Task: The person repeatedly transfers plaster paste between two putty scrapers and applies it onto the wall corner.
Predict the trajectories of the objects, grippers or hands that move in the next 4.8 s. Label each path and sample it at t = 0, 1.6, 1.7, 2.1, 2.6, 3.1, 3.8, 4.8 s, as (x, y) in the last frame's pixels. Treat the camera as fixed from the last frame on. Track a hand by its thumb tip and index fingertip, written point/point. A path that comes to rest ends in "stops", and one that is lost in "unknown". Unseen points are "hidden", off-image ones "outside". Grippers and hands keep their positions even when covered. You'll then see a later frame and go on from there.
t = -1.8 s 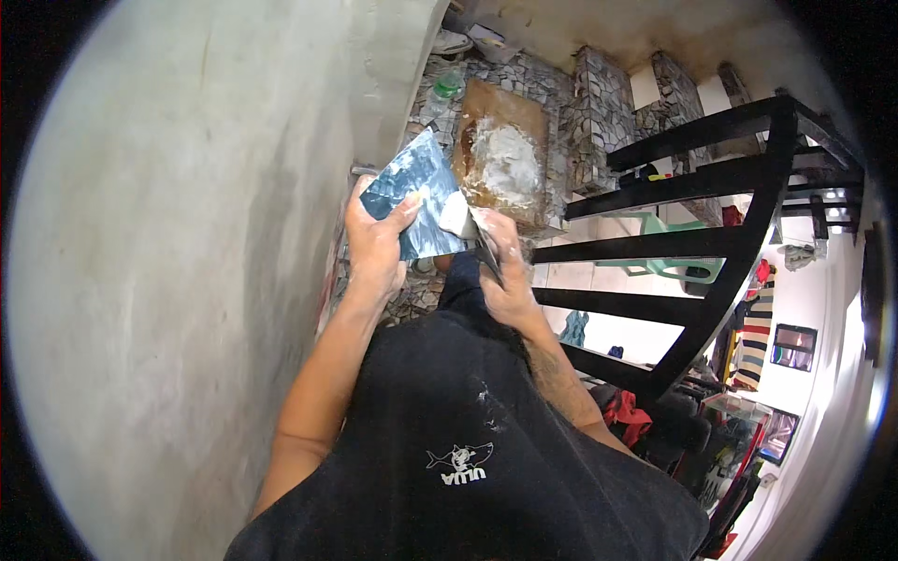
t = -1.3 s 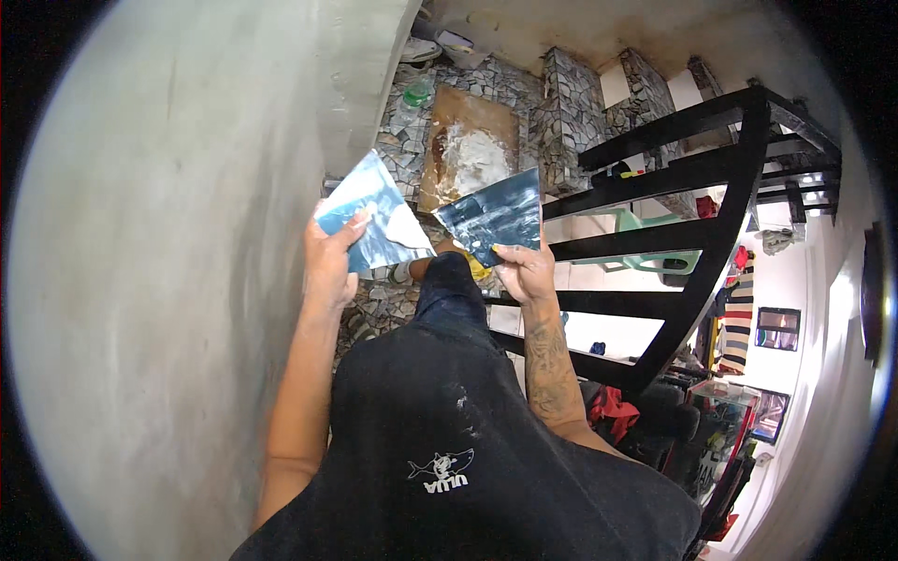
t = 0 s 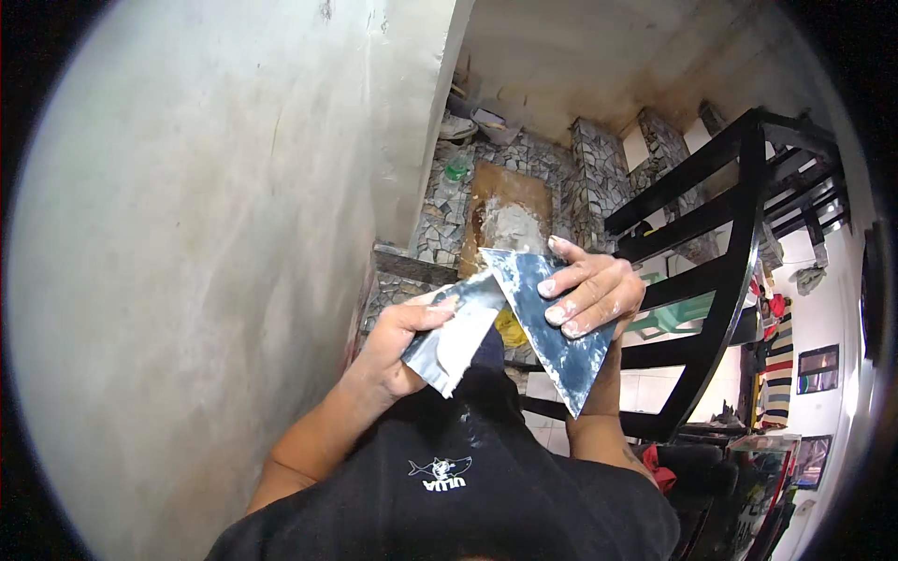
blue steel putty scraper: (453, 331) (434, 305) (432, 297) (437, 260) (442, 266) (412, 273) (361, 220) (355, 288)
blue steel putty scraper: (554, 320) (503, 285) (532, 316) (585, 266) (577, 250) (527, 277) hidden (470, 151)
left hand: (438, 313)/(474, 293) (433, 284)/(441, 277) (428, 280)/(437, 273) (429, 254)/(429, 241) (428, 261)/(430, 247) (394, 267)/(402, 261) (347, 219)/(352, 218) (334, 281)/(342, 277)
right hand: (623, 345)/(572, 330) (508, 248)/(515, 240) (536, 289)/(541, 279) (581, 285)/(587, 281) (577, 278)/(582, 276) (537, 275)/(539, 263) (472, 263)/(442, 223) (486, 156)/(475, 146)

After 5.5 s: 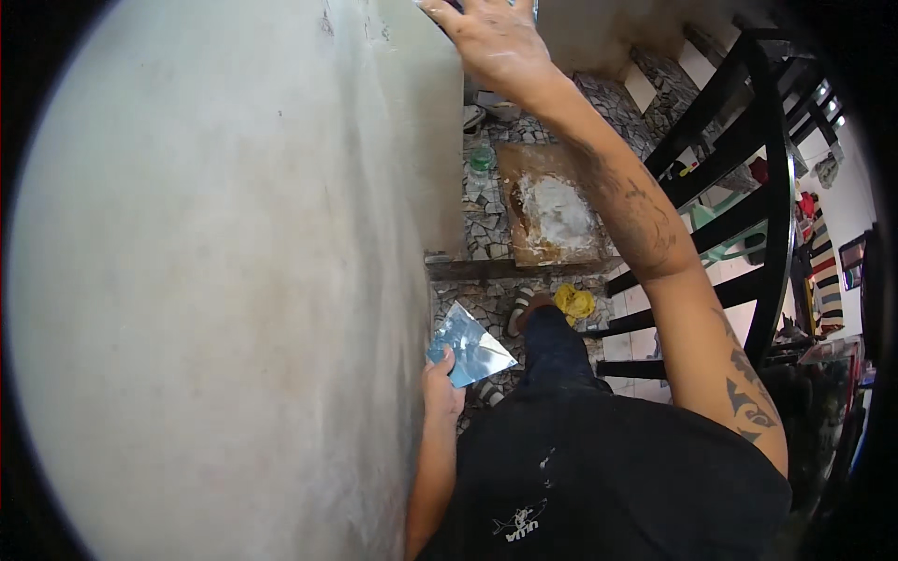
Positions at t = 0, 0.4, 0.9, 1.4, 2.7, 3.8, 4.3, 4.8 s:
blue steel putty scraper: (469, 348) (464, 348) (455, 345) (448, 332) (482, 269) (459, 322) (450, 337) (450, 343)
blue steel putty scraper: (470, 6) (473, 10) (464, 48) (461, 89) (558, 270) (516, 155) (450, 14) (452, 45)
left hand: (450, 348)/(454, 340) (444, 350)/(450, 342) (437, 349)/(442, 338) (432, 336)/(437, 329) (472, 274)/(466, 255) (453, 321)/(449, 312) (446, 339)/(441, 333) (444, 346)/(439, 337)
right hand: (460, 25)/(439, 2) (445, 29)/outside (447, 70)/(423, 44) (447, 107)/(430, 86) (575, 270)/(547, 252) (531, 178)/(514, 140) (446, 26)/(429, 8) (443, 63)/(421, 41)

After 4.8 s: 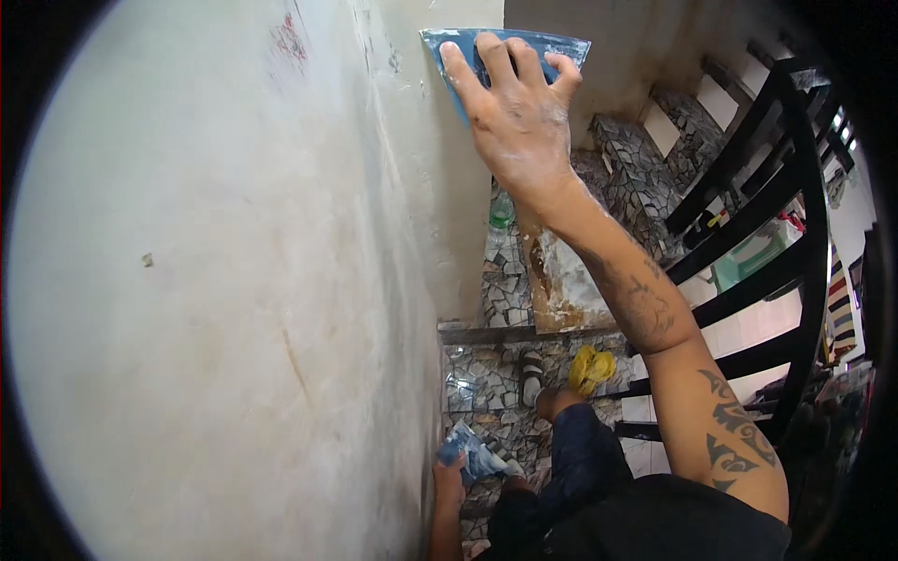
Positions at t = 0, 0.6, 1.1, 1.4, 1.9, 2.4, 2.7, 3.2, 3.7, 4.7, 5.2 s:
blue steel putty scraper: (471, 453) (468, 446) (475, 433) (483, 428) (553, 392) (544, 410) (519, 407) (497, 401) (560, 435) hidden hidden
blue steel putty scraper: (502, 65) (492, 167) (489, 226) (502, 279) (633, 395) (640, 364) (572, 397) (547, 422) (585, 401) (478, 273) (481, 307)
left hand: (465, 457)/(458, 445) (461, 448)/(460, 445) (471, 438)/(465, 432) (477, 433)/(472, 425) (551, 403)/(545, 381) (537, 413)/(531, 395) (516, 403)/(514, 393) (493, 400)/(491, 398) (555, 442)/(543, 443) (514, 447)/(505, 442) (517, 457)/(512, 456)
right hand: (485, 94)/(451, 54) (484, 190)/(463, 160) (480, 240)/(468, 221) (510, 299)/(493, 276) (630, 419)/(626, 390) (654, 377)/(628, 360) (601, 395)/(563, 394) (560, 424)/(539, 416) (583, 414)/(575, 396) (471, 277)/(455, 269) (471, 318)/(461, 307)

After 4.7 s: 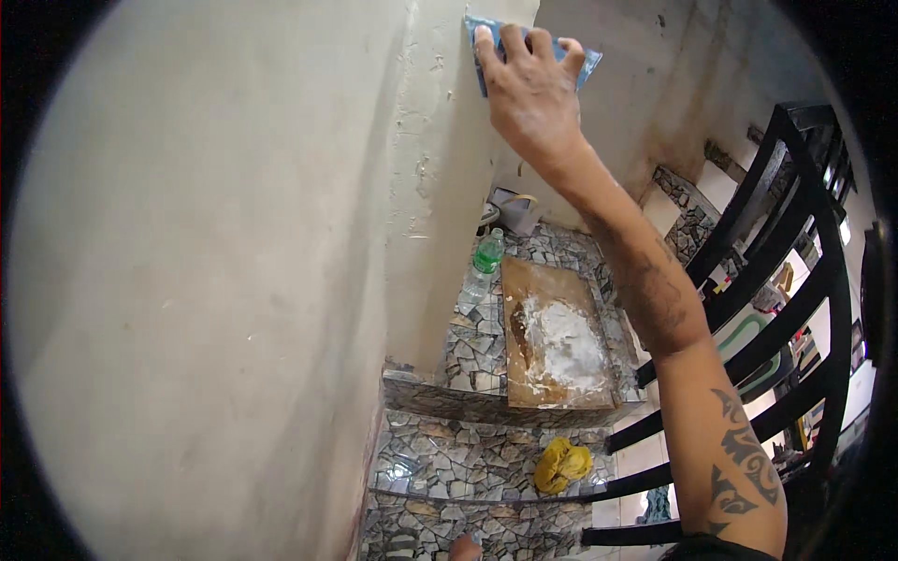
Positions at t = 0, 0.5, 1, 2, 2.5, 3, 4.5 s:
blue steel putty scraper: hidden hidden hidden hidden (497, 539) outside outside
blue steel putty scraper: (530, 56) (506, 190) (507, 190) (508, 190) (588, 493) outside hidden
left hand: (472, 543)/(458, 534) (475, 555)/(467, 554) (480, 554)/(471, 553) (487, 560)/(478, 557) (488, 545)/(482, 538) outside outside
right hand: (515, 71)/(497, 36) (481, 217)/(471, 182) outside (482, 207)/(473, 174) (596, 502)/(593, 469) outside unknown

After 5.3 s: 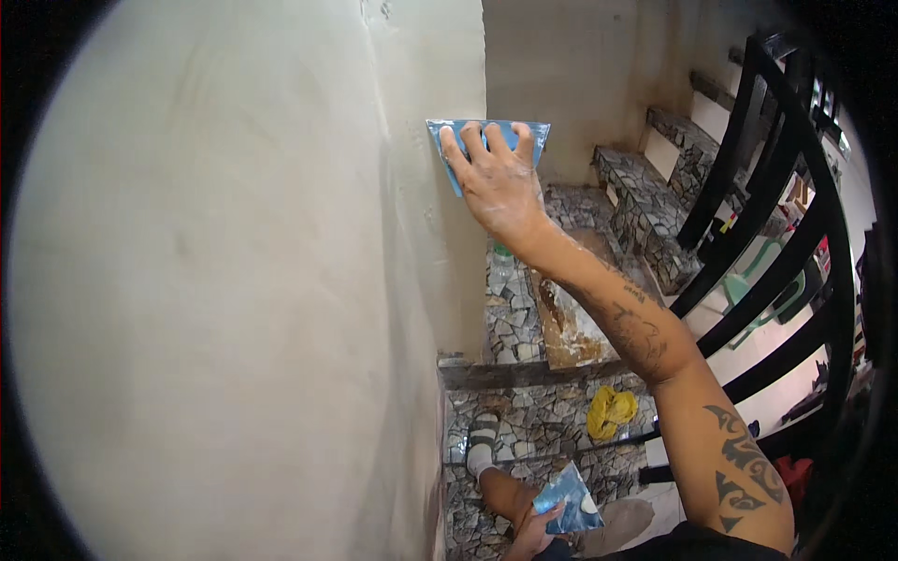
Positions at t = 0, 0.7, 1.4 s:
blue steel putty scraper: (568, 502) (565, 502) (518, 460)
blue steel putty scraper: (485, 149) (497, 324) (568, 458)
left hand: (562, 509)/(562, 497) (559, 525)/(556, 509) (513, 464)/(510, 451)
right hand: (474, 167)/(453, 132) (516, 336)/(496, 312) (589, 472)/(564, 456)

